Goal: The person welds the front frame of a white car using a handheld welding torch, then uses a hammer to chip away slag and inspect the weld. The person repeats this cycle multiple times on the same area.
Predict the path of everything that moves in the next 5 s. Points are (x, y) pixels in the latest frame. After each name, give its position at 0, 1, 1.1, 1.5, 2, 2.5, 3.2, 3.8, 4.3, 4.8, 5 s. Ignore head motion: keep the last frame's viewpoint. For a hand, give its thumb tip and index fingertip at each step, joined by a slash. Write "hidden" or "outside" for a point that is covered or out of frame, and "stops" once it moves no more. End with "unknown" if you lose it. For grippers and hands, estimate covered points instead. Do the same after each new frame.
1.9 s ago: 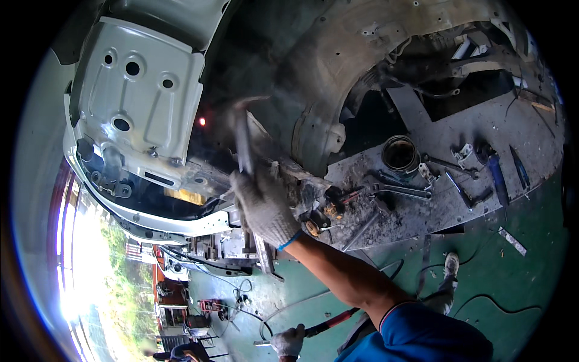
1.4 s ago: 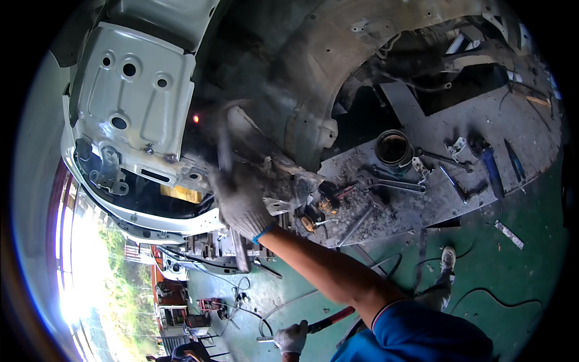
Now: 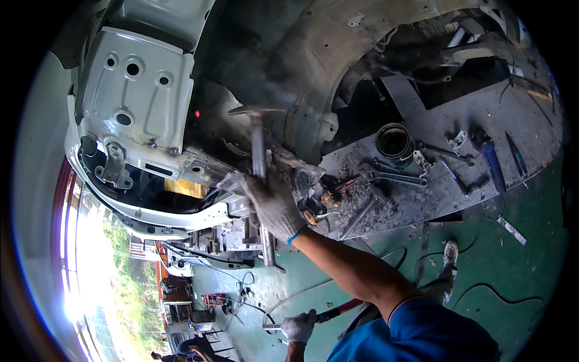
metal chipping hammer: (260, 168) (416, 180) stops
welding torch with black and red handle: (309, 321) (336, 285) (344, 254) (301, 143) (289, 152) (283, 162) (283, 166) (289, 163) (286, 161) (289, 164) (316, 206)
left hand: (315, 312)/(308, 322) (346, 271)/(333, 285) (357, 238)/(339, 251) (328, 111)/(305, 126) (309, 124)/(291, 133) (307, 140)/(290, 146) (301, 139)/(284, 148) (309, 143)/(291, 150) (305, 140)/(286, 146) (315, 141)/(296, 152) (337, 184)/(317, 197)
right hand: (242, 176)/(247, 184) (376, 268)/(363, 244) (373, 272)/(361, 245) (327, 180)/(322, 159) (307, 186)/(302, 168) (297, 193)/(299, 182) (294, 200)/(290, 178) (299, 196)/(302, 175) (296, 194)/(298, 171) (303, 203)/(300, 181) (329, 233)/(326, 214)

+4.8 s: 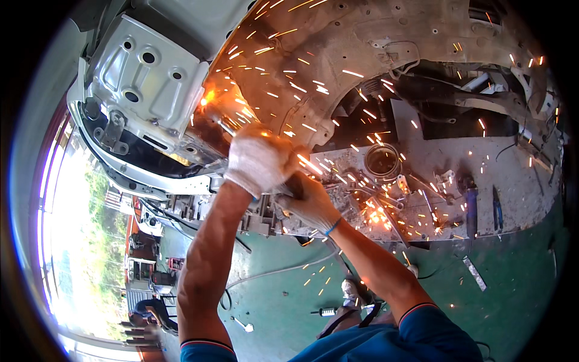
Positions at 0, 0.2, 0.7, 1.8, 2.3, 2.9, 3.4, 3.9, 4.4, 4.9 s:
metal chipping hammer: (385, 214) (385, 214) (379, 212) (228, 161) (253, 165) (238, 175) (218, 182) (223, 179) (226, 179) (235, 175)
welding torch with black and red handle: (274, 166) (290, 208) (276, 297) (258, 305) (267, 306) (266, 306) (264, 304) (259, 301) (254, 292) (254, 293)
left hand: (303, 153)/(283, 159) (313, 195)/(292, 201) (277, 285)/(270, 296) (263, 296)/(260, 304) (271, 299)/(265, 306) (271, 297)/(265, 305) (269, 296)/(264, 304) (264, 294)/(258, 301) (258, 285)/(253, 291) (260, 286)/(255, 291)
right hand: (279, 202)/(281, 181) (296, 234)/(297, 216) (387, 231)/(390, 227) (230, 170)/(237, 164) (233, 181)/(242, 175) (233, 186)/(244, 181) (223, 185)/(236, 182) (219, 179)/(230, 174) (220, 176)/(231, 170) (229, 174)/(239, 171)

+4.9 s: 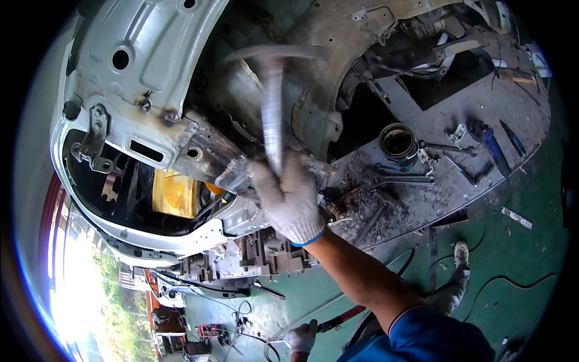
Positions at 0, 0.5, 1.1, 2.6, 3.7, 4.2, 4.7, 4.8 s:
metal chipping hammer: (273, 138) (287, 145) (304, 134) (406, 210) (438, 175) stops
welding torch with black and red handle: (311, 332) (315, 331) (315, 329) (330, 339) (323, 164) (316, 158) stops
left hand: (317, 322)/(311, 330) (318, 320)/(312, 330) (319, 319)/(313, 329) (329, 327)/(323, 340) (356, 126)/(332, 140) (348, 118)/(325, 131) (348, 116)/(325, 130) (354, 119)/(328, 134)
right hand: (255, 164)/(267, 159) (243, 174)/(254, 170) (258, 161)/(267, 161) (414, 217)/(419, 216) (341, 210)/(337, 182) (335, 208)/(329, 179) stops

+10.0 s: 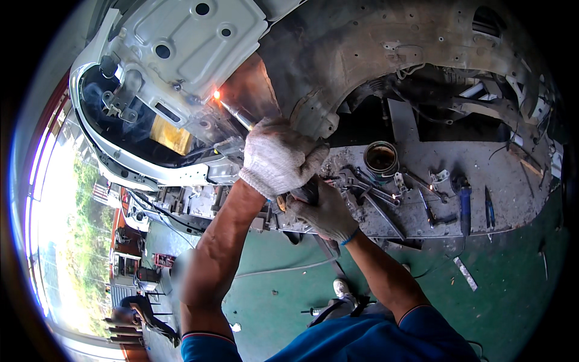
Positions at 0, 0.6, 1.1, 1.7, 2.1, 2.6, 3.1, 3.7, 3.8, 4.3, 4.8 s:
metal chipping hammer: (381, 210) (381, 210) (381, 210) (376, 209) (377, 218) (290, 164) (238, 143) (239, 147) (251, 144) (249, 139) (284, 138)
welding torch with black and red handle: (289, 169) (285, 165) (286, 169) (277, 290) (266, 295) (249, 280) (244, 282) stops
left hand: (325, 151)/(302, 154) (319, 144)/(294, 151) (321, 154)/(297, 158) (281, 276)/(273, 287) (271, 287)/(265, 295) (255, 272)/(250, 280) (251, 275)/(246, 282) stops
right hand: (292, 203)/(295, 183) (290, 201)/(290, 184) (290, 205)/(293, 191) (381, 230)/(386, 227) (376, 234)/(379, 228) (285, 174)/(284, 175) (234, 149)/(245, 148) (231, 149)/(242, 143) (238, 147)/(247, 144) (235, 138)/(239, 142) (258, 133)/(253, 139)

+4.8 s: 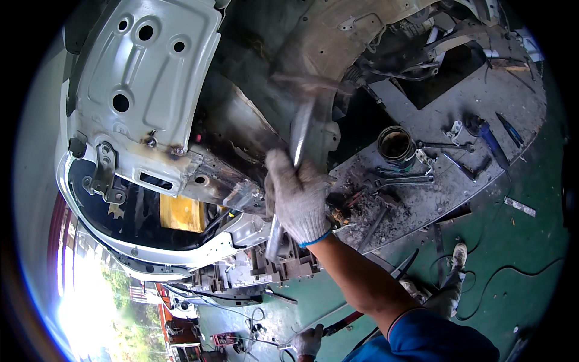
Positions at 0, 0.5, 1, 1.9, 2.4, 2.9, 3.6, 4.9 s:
metal chipping hammer: (297, 147) (275, 169) (256, 173) (256, 165) (317, 194) (424, 188) (429, 169) (429, 169)
welding torch with black and red handle: (318, 335) (319, 333) (319, 337) (320, 336) (320, 334) (336, 325) (344, 215) (316, 193)
left hand: (321, 327)/(316, 336) (322, 324)/(319, 333) (323, 328)/(319, 337) (323, 327)/(319, 337) (323, 325)/(319, 335) (343, 316)/(333, 326) (376, 174)/(349, 194) (346, 151)/(323, 164)
right hand: (263, 162)/(261, 174) (254, 178)/(262, 178) (233, 178)/(247, 178) (240, 176)/(245, 179) (300, 207)/(302, 207) (419, 196)/(421, 184) (361, 245)/(358, 216) (332, 230)/(333, 202)

